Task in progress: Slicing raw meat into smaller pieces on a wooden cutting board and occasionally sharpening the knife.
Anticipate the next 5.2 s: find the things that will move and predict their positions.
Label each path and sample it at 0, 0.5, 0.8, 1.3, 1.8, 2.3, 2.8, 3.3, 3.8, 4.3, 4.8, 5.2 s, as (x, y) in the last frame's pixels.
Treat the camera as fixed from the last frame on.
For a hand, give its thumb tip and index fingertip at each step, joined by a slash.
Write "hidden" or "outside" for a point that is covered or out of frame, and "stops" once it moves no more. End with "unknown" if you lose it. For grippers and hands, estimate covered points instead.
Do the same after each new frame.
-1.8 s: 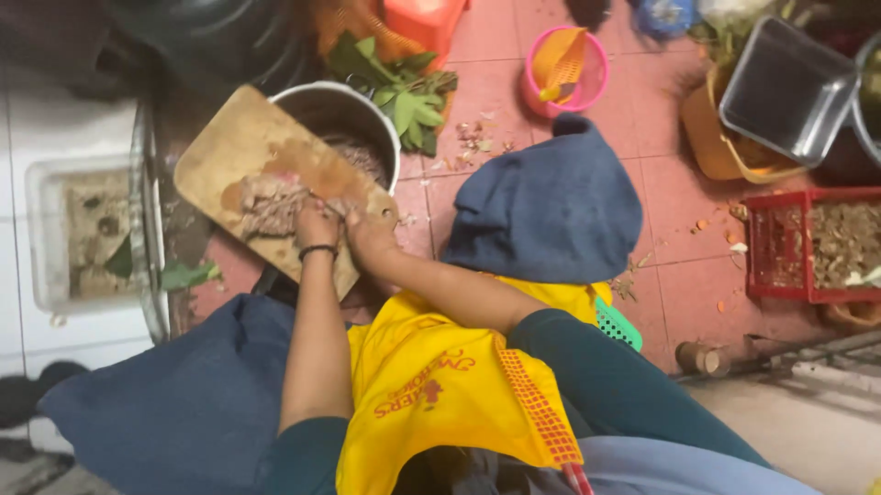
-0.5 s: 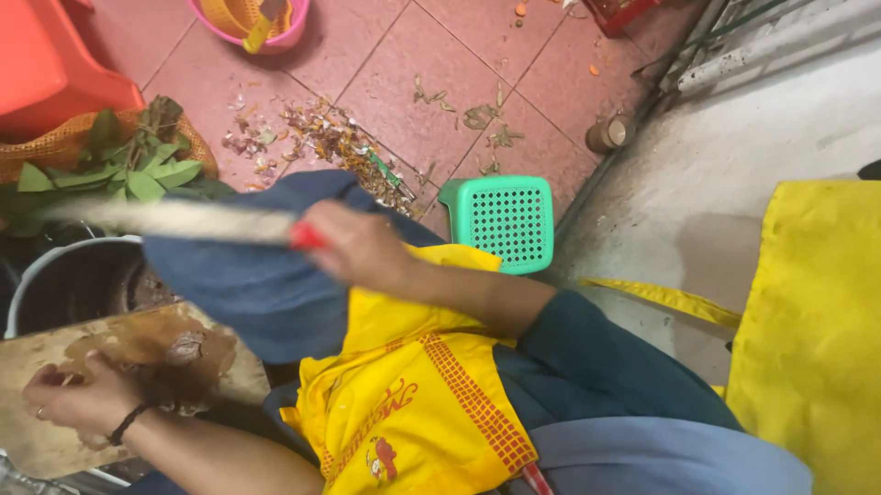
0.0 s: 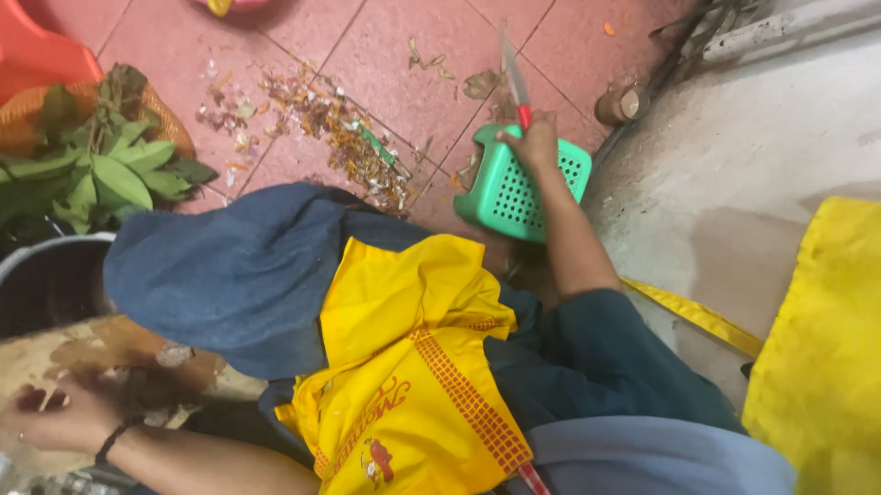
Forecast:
red-handled knife: (520, 103) (410, 104) (375, 114) (392, 96) (177, 88) (161, 133) (151, 336) (223, 279) (273, 220) (248, 215) (274, 224) (249, 210)
green plastic stool: (530, 186) (559, 164) stops
green-handled peeler: (380, 148) (380, 148) (383, 131) (388, 103) (229, 92) (102, 124) stops
wooden cutting board: (117, 374) (117, 374) (117, 374) (117, 374) (117, 374) (117, 374) (117, 374) (117, 374) (117, 374) (117, 374) (117, 374) (155, 320)
left hand: (54, 375)/(27, 388) (54, 370)/(18, 380) (21, 404)/outside (1, 433)/outside (24, 426)/outside (40, 402)/outside (16, 431)/outside (21, 415)/outside outside (33, 424)/outside (83, 437)/(56, 478) (153, 374)/(167, 367)
right hand: (499, 138)/(525, 122) (421, 116)/(421, 120) (400, 139)/(397, 131) (397, 126)/(406, 119) (191, 138)/(202, 105) (181, 162)/(179, 136) (200, 333)/(193, 309) (252, 275)/(260, 276) (296, 219)/(290, 208) (275, 224)/(274, 210) (306, 221)/(288, 196) (285, 216)/(280, 206)

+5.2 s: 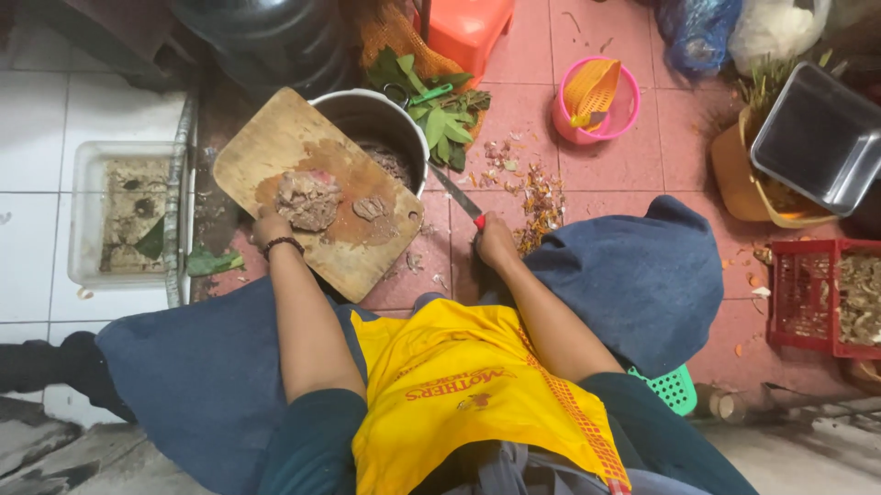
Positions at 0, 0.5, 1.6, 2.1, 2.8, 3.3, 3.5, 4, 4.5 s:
red-handled knife: (469, 209) (469, 205) (631, 51) (642, 49) (509, 173) (501, 163) (515, 123) (486, 112) (460, 185)
gray sharpening stone: hidden hidden hidden hidden (506, 155) (455, 160) (459, 159) (464, 166) (428, 161)
left hand: (265, 214)/(269, 221) (270, 199)/(260, 223) (443, 171)/(440, 147) (435, 167)/(428, 150) (494, 142)/(513, 138) (433, 154)/(463, 162) (436, 158)/(457, 167) (446, 169)/(462, 176) (409, 163)/(424, 168)
right hand: (482, 233)/(485, 226) (476, 231)/(485, 221) (631, 75)/(641, 68) (633, 70)/(651, 69) (551, 166)/(546, 148) (522, 183)/(521, 192) (527, 155)/(526, 147) (508, 149)/(496, 123) (496, 218)/(477, 195)

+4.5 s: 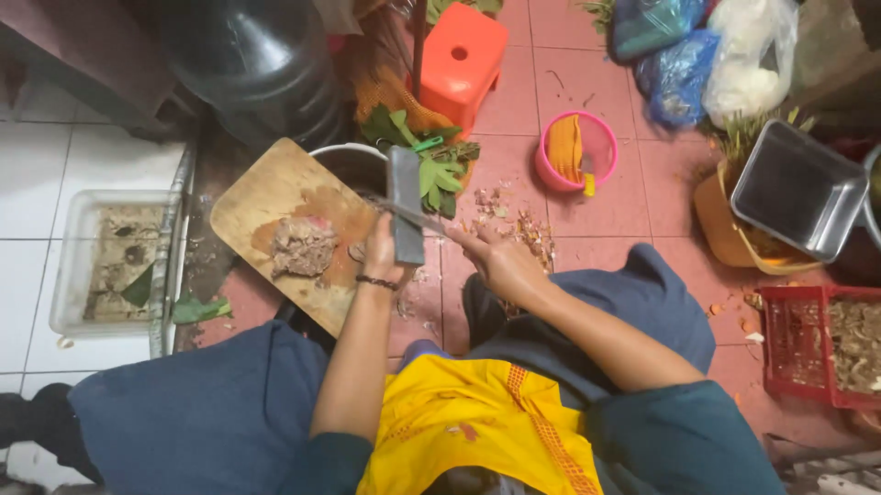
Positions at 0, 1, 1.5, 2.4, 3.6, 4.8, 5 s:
red-handled knife: (434, 227) (425, 185) (427, 234) (455, 205) (454, 207) (463, 248) (452, 172)
gray sharpening stone: (406, 205) (412, 195) (379, 187) (416, 187) (443, 191) (393, 195) (431, 202)
left hand: (388, 207)/(403, 211) (393, 201)/(409, 202) (364, 194)/(376, 190) (394, 201)/(406, 193) (421, 206)/(436, 198) (377, 202)/(394, 196) (405, 206)/(424, 207)
right hand: (469, 256)/(450, 235) (453, 214)/(432, 192) (453, 256)/(433, 237) (483, 222)/(483, 238) (477, 225)/(477, 242) (486, 277)/(475, 266) (482, 227)/(467, 195)

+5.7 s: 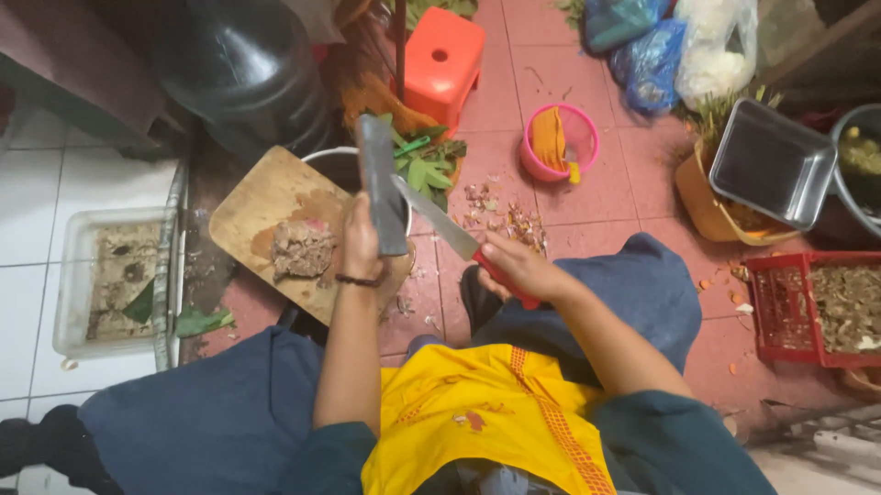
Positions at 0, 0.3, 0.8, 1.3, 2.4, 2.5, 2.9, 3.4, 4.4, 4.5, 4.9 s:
red-handled knife: (458, 239) (477, 192) (487, 187) (493, 155) (476, 210) (537, 184) (566, 159) (532, 173) (391, 277) (390, 278) (382, 273)
gray sharpening stone: (381, 186) (408, 191) (428, 194) (444, 208) (421, 199) (410, 196) (462, 259) (452, 265) (441, 255) stops
left hand: (368, 199)/(389, 192) (391, 203)/(408, 188) (406, 202)/(420, 187) (425, 217)/(440, 209) (402, 208)/(417, 193) (396, 205)/(410, 190) (452, 245)/(453, 248) (457, 270)/(450, 273) (356, 267)/(343, 251) stops
right hand: (490, 247)/(472, 254) (502, 214)/(496, 230) (502, 206)/(500, 225) (498, 181)/(490, 167) (505, 220)/(504, 239) (550, 202)/(552, 209) (563, 189)/(564, 176) (542, 194)/(533, 184) (414, 296)/(421, 292) (416, 296)/(421, 292) (404, 295)/(411, 293)

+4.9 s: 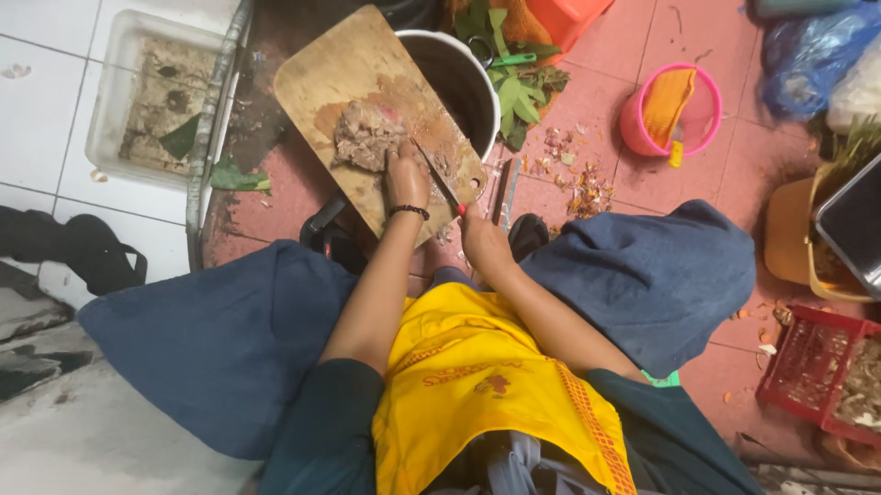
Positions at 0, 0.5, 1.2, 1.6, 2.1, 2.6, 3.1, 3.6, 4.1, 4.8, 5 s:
red-handled knife: (447, 190) (444, 189) (473, 204) (463, 206) (461, 210) (458, 202) (456, 194) (454, 197) (454, 204) (449, 190) (450, 198)
small piece of meat: (429, 165) (428, 170) (429, 186) (427, 185) (431, 171) (432, 170) (434, 183) (432, 166) (433, 169) (431, 159) (431, 159)
left hand: (423, 167)/(416, 153) (420, 166)/(410, 156) (414, 192)/(415, 169) (423, 191)/(419, 170) (429, 183)/(423, 168) (428, 177)/(421, 158) (434, 196)/(426, 176) (426, 178)/(419, 159) (427, 175)/(420, 170) (424, 184)/(412, 163) (419, 183)/(413, 167)
right hand: (462, 221)/(470, 221) (454, 216)/(462, 217) (491, 236)/(498, 238) (480, 237)/(488, 232) (477, 241)/(486, 240) (473, 231)/(484, 230) (468, 222)/(478, 225) (468, 227)/(478, 229) (466, 228)/(474, 228) (461, 217)/(474, 219) (465, 225)/(477, 226)

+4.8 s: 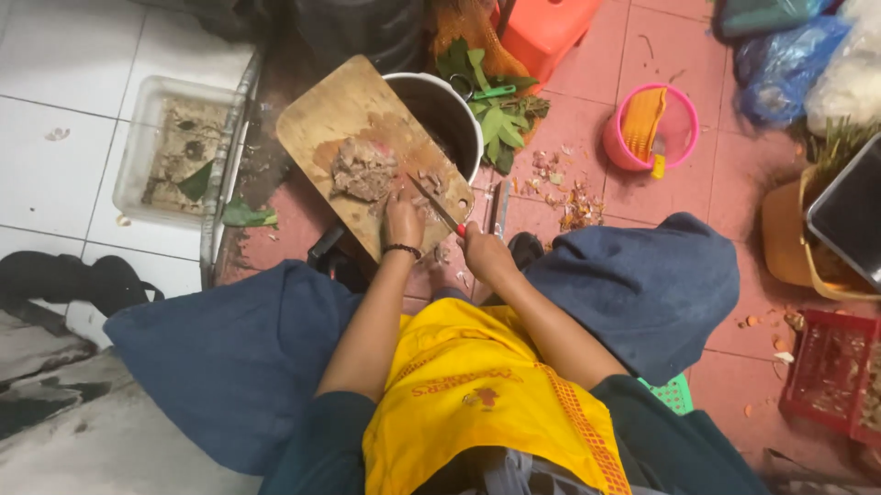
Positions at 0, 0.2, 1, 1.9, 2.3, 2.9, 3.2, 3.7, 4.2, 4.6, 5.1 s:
red-handled knife: (446, 214) (446, 221) (449, 229) (452, 230) (437, 207) (434, 215) (451, 232) (452, 242) (457, 239) (459, 234) (458, 229)
left hand: (423, 210)/(411, 191) (419, 210)/(412, 196) (426, 204)/(410, 187) (421, 212)/(412, 193) (421, 203)/(410, 188) (424, 208)/(413, 195) (418, 189)/(415, 183) (442, 163)/(443, 185) (439, 187)/(440, 179) (438, 180)/(434, 171) (421, 217)/(419, 208)
right hand: (458, 239)/(472, 240) (462, 245)/(473, 246) (462, 252)/(473, 252) (464, 252)/(476, 252) (446, 231)/(456, 231) (442, 236)/(452, 236) (464, 253)/(476, 254) (470, 259)/(479, 256) stops

